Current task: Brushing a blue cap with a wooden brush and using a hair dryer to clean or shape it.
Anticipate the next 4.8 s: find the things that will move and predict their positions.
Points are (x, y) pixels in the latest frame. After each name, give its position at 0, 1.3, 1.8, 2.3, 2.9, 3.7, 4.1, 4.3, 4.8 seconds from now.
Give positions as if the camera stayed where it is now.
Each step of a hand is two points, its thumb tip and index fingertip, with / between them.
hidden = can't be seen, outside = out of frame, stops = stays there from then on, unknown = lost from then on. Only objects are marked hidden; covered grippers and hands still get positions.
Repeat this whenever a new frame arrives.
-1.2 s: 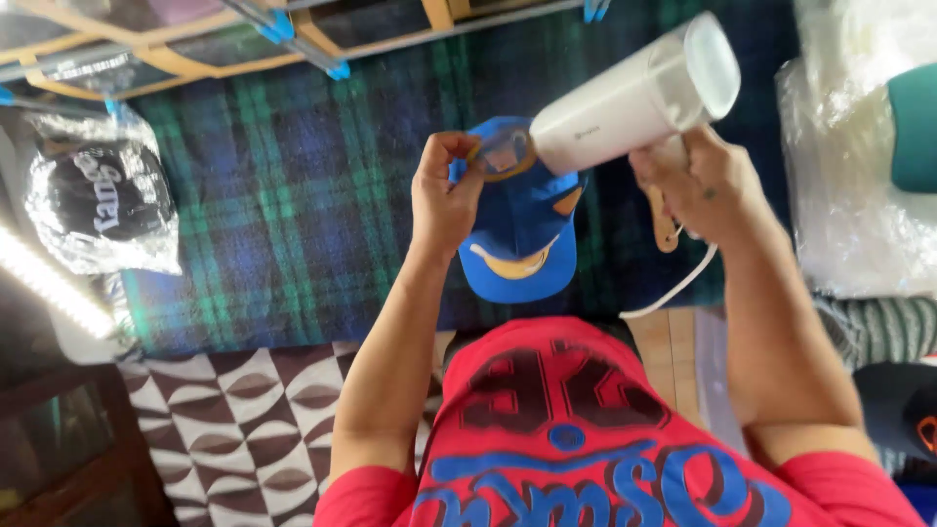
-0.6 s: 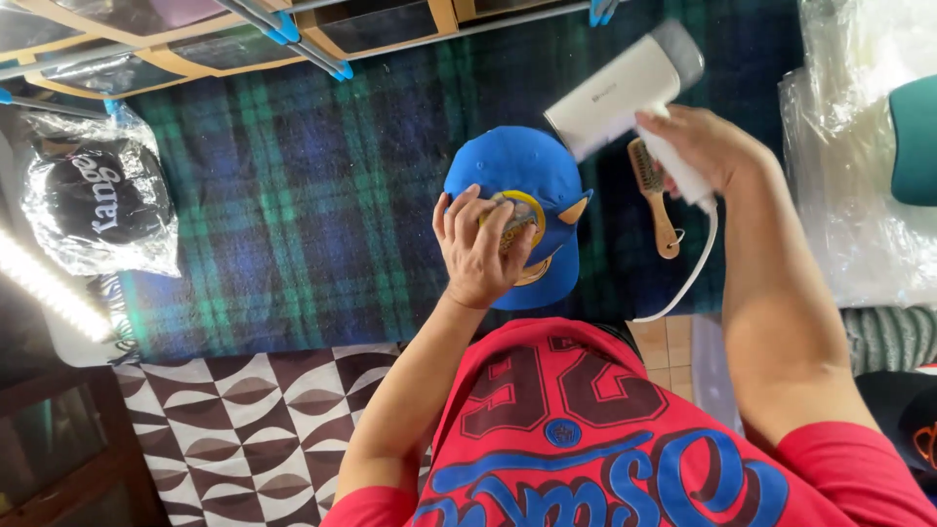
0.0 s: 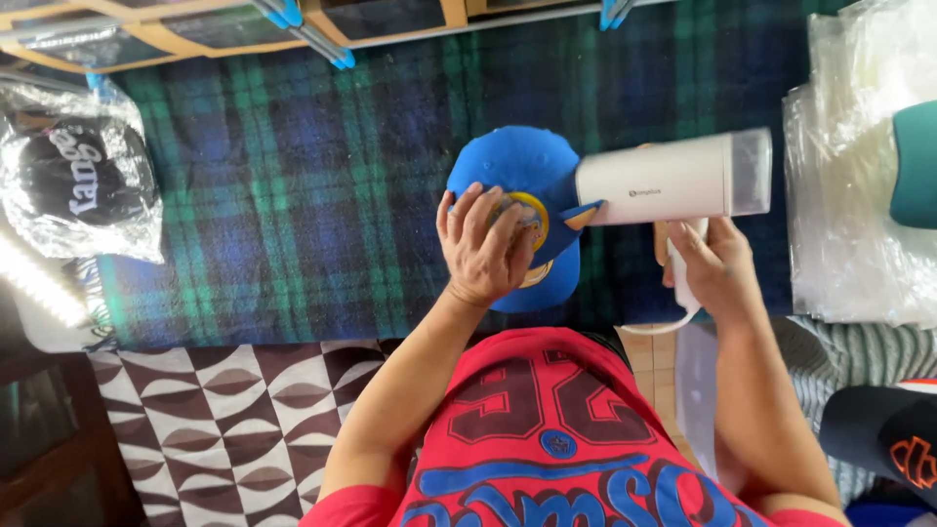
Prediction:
white hair dryer: (676, 181) (626, 177) (644, 125) (674, 142) (736, 188) (338, 222) (339, 213) (338, 215) (332, 226)
wooden brush: (662, 239) (662, 239) (662, 239) (662, 239) (662, 239) (654, 184) (652, 174) (630, 173) (598, 204)
left hand: (533, 232)/(521, 206) (518, 244)/(512, 217) (513, 240)/(510, 215) (518, 241)/(513, 218) (519, 242)/(510, 221) (355, 240)/(357, 247) (368, 227)/(356, 242) (372, 227)/(337, 247) (471, 253)/(442, 222)
right hand: (674, 225)/(674, 205) (635, 230)/(672, 195) (654, 146)/(655, 159) (676, 178)/(710, 192) (695, 219)/(709, 205) (653, 220)/(680, 210) (651, 223)/(665, 213) (646, 217)/(659, 184) (606, 217)/(603, 206)

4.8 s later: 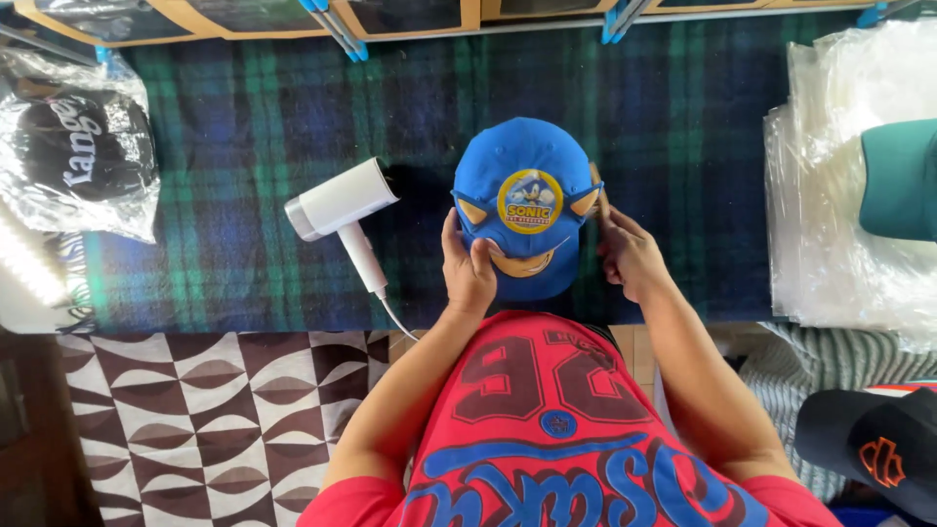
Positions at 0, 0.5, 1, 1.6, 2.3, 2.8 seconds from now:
wooden brush: (600, 205) (622, 193) (591, 133) (533, 126) (565, 133) (549, 147)
left hand: (478, 240)/(450, 211) (490, 235)/(454, 208) (563, 236)/(561, 206) (545, 176)/(538, 150) (554, 126)/(546, 130) (545, 153)/(527, 112)
right hand: (607, 217)/(605, 207) (630, 228)/(632, 208) (618, 141)/(612, 130) (535, 226)/(547, 197) (522, 259)/(512, 246) (522, 251)/(511, 237)

